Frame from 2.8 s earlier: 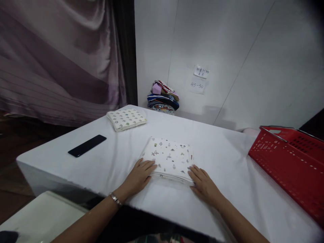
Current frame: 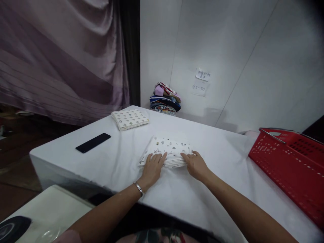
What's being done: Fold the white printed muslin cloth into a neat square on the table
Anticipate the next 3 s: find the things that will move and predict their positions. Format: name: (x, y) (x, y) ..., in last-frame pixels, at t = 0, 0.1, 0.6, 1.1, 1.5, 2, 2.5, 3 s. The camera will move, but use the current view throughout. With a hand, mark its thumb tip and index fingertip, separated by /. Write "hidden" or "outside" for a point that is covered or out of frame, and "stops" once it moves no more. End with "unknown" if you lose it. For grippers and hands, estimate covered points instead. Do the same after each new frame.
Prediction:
white leaf-print muslin cloth: (169, 151) (169, 151) (175, 156) (171, 165) stops
left hand: (157, 166)/(166, 154) (154, 164)/(162, 152) (150, 143)/(155, 127) (156, 143)/(158, 138) (161, 148)/(162, 146) (164, 146)/(163, 147) (163, 144)/(162, 147) (171, 154)/(171, 148)
right hand: (191, 164)/(181, 155) (192, 163)/(183, 155) (210, 148)/(199, 136) (190, 149)/(187, 143) (187, 150)/(185, 147) (182, 147)/(181, 148) stops

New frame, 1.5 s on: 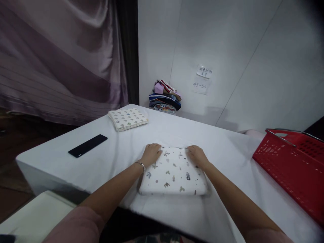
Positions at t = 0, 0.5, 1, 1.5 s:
left hand: (161, 150)/(162, 148) (164, 148)/(164, 149) (163, 146)/(162, 149) (172, 157)/(172, 150)
right hand: (189, 152)/(187, 149) (183, 149)/(183, 150) stops

